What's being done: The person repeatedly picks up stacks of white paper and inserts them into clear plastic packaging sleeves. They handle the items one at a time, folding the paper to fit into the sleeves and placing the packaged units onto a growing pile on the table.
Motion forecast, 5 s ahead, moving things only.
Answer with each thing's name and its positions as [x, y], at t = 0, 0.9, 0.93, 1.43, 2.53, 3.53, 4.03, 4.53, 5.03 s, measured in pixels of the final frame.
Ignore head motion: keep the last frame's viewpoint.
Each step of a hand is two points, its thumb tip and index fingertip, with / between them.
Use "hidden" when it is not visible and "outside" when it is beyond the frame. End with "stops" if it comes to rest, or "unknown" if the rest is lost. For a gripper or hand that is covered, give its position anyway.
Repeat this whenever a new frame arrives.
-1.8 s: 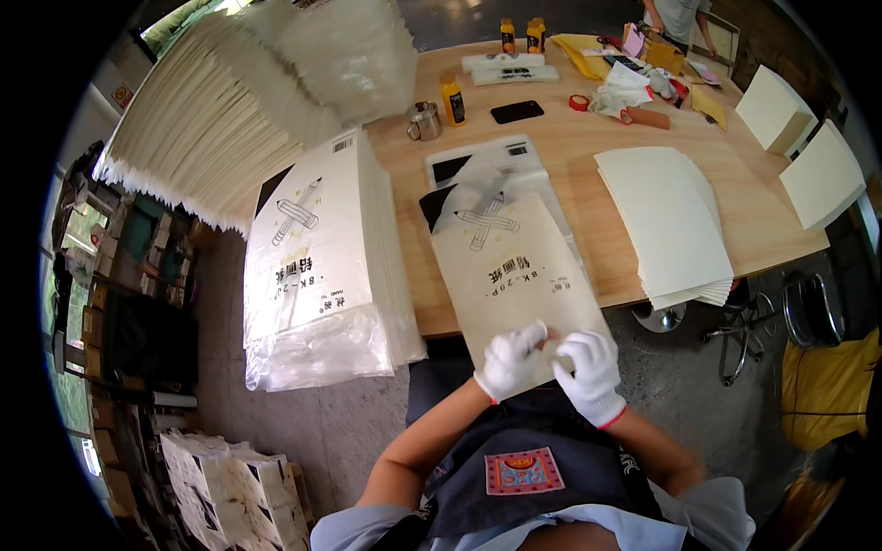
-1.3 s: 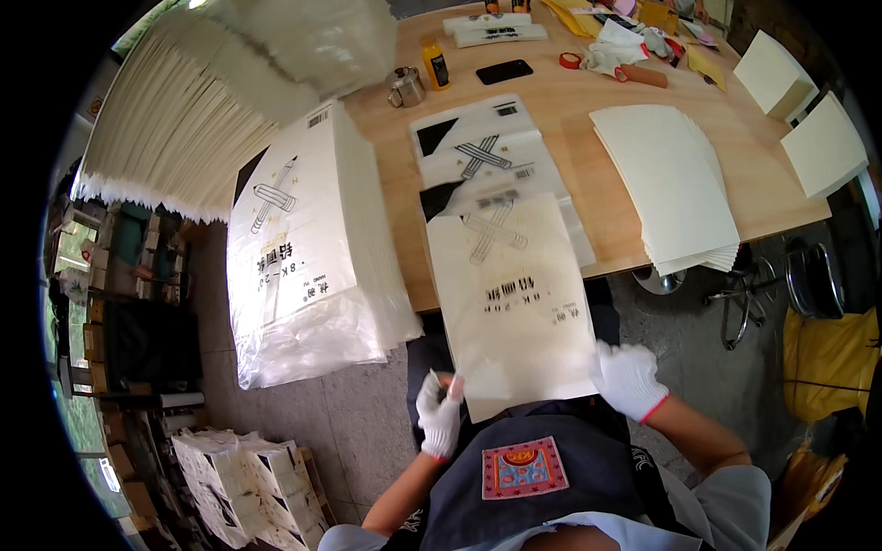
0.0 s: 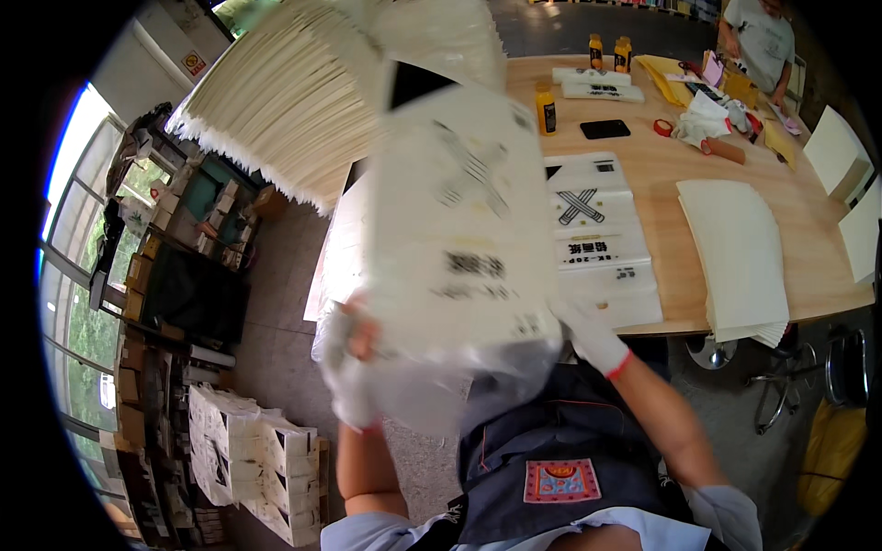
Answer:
clear printed plastic sleeve: [462, 241] [394, 241] stops
stack of white paper: [462, 220] [393, 224] stops
clear printed plastic sleeve: [593, 237] [593, 237] [593, 237] [593, 237] [625, 236] [626, 252] [624, 252] [628, 254] [637, 255]
left hand: [365, 312]/[363, 291] [417, 359]/[407, 352] [439, 366]/[429, 356] [553, 310]/[542, 290] [586, 252]/[586, 242] [594, 315]/[596, 293] [596, 302]/[586, 291] [591, 299]/[593, 299] [598, 308]/[602, 299]
right hand: [553, 301]/[538, 299] [508, 388]/[502, 375] [516, 393]/[512, 382] [569, 402]/[565, 394] [609, 293]/[614, 298] [649, 343]/[640, 361] [622, 359]/[612, 376] [622, 358]/[613, 375] [618, 292]/[612, 292]

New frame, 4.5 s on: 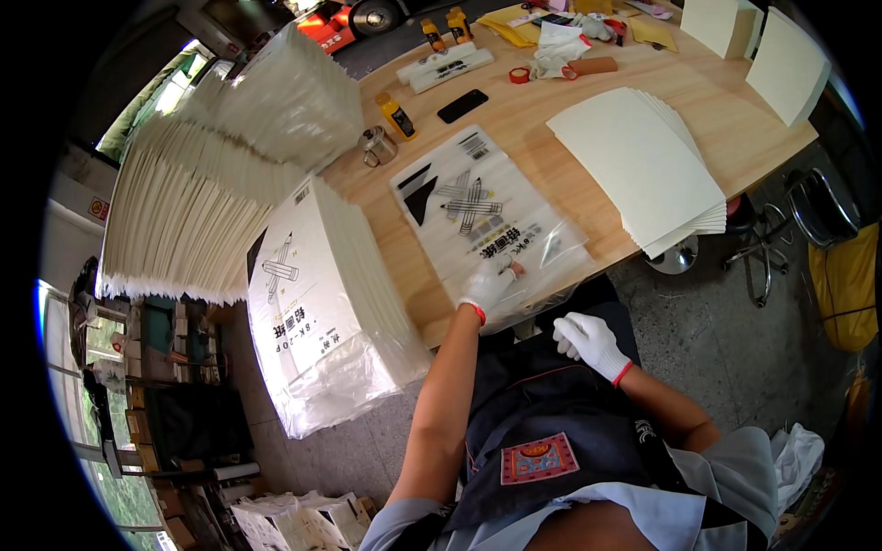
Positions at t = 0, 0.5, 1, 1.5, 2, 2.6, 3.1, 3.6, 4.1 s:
clear printed plastic sleeve: [493, 230] [487, 232] [492, 234] [487, 250] [503, 246] [482, 240] [489, 248] [497, 263] [480, 242]
stack of white paper: hidden hidden hidden hidden [640, 163] [636, 159] [625, 236] [611, 233] [516, 263]
left hand: [512, 274]/[516, 272] [519, 281]/[520, 270] [502, 266]/[497, 261] [511, 250]/[512, 233] [574, 316]/[576, 300] [557, 285]/[560, 267] [565, 272]/[568, 262] [597, 344]/[592, 295] [438, 258]/[425, 218]
right hand: [561, 319]/[562, 338] [526, 260]/[528, 258] [539, 269]/[548, 276] [562, 270]/[563, 273] [543, 280]/[534, 261] [651, 242]/[644, 230] [609, 316]/[616, 288] [611, 284]/[611, 280] [598, 294]/[601, 287]

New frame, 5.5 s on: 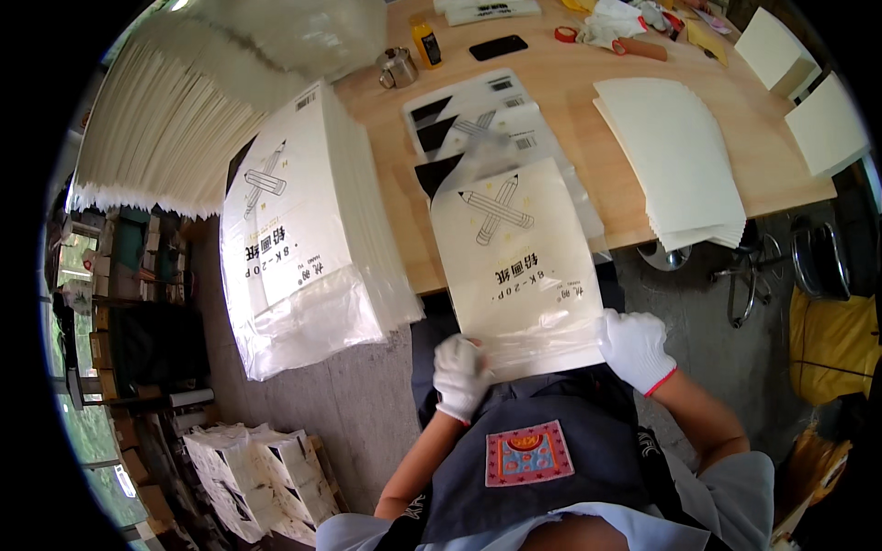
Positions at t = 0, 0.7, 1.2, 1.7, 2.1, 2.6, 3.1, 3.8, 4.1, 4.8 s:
clear printed plastic sleeve: [513, 262] [516, 244] [497, 238] [285, 226] stops
stack of white paper: [517, 269] [516, 225] [494, 223] [283, 206] stops
clear printed plastic sleeve: [496, 149] [496, 149] [496, 149] [496, 149] [496, 149] [505, 180] [502, 175] [522, 201] [527, 226] [504, 185]
left hand: [478, 359]/[472, 347] [462, 377]/[455, 378] [462, 300]/[450, 289] [235, 317]/[223, 304] [426, 329]/[431, 325] [525, 243]/[522, 235] [521, 220]/[513, 213] [574, 259]/[584, 240] [599, 312]/[611, 302] [594, 260]/[599, 248]
right hand: [604, 332]/[613, 334] [600, 357]/[608, 362] [559, 294]/[544, 290] [338, 256]/[382, 264] [488, 349]/[504, 350] [541, 321]/[543, 326] [542, 225]/[534, 244] [527, 240]/[527, 231] [522, 248]/[522, 241] [675, 230]/[675, 220]

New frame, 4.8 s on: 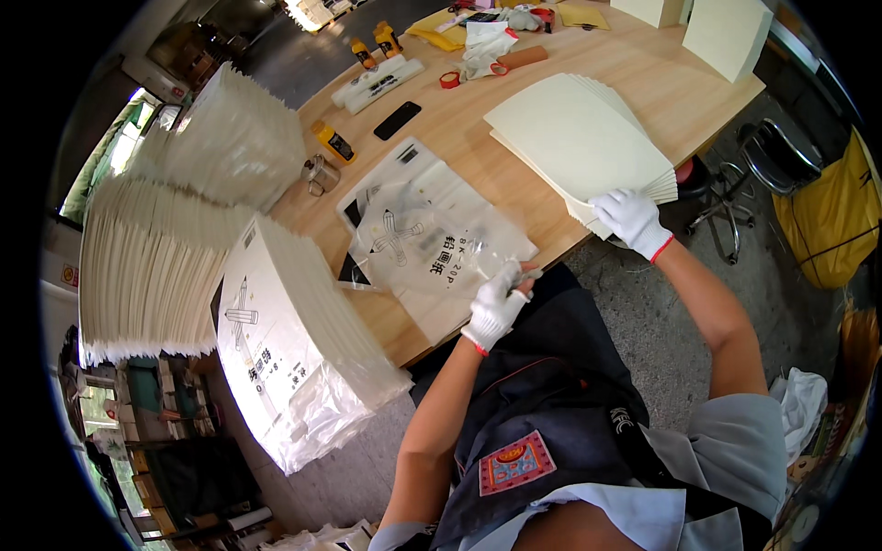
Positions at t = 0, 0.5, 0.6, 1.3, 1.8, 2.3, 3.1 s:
clear printed plastic sleeve: [430, 251] [421, 254] [426, 258] [390, 272] [410, 247] [447, 307] [452, 295]
stack of white paper: [576, 143] [550, 247] [559, 254] [482, 265] [468, 244] [474, 310] [463, 274]
left hand: [532, 281]/[534, 268] [504, 291]/[500, 266] [537, 307]/[519, 264] [414, 292]/[388, 250] [546, 309]/[559, 281] [481, 385]/[479, 372] [468, 425]/[460, 426]
right hand: [602, 215]/[599, 207] [607, 257]/[599, 250] [586, 263]/[576, 253] [547, 290]/[546, 274] [487, 282]/[487, 272] [566, 316]/[571, 299] [589, 364]/[598, 363]

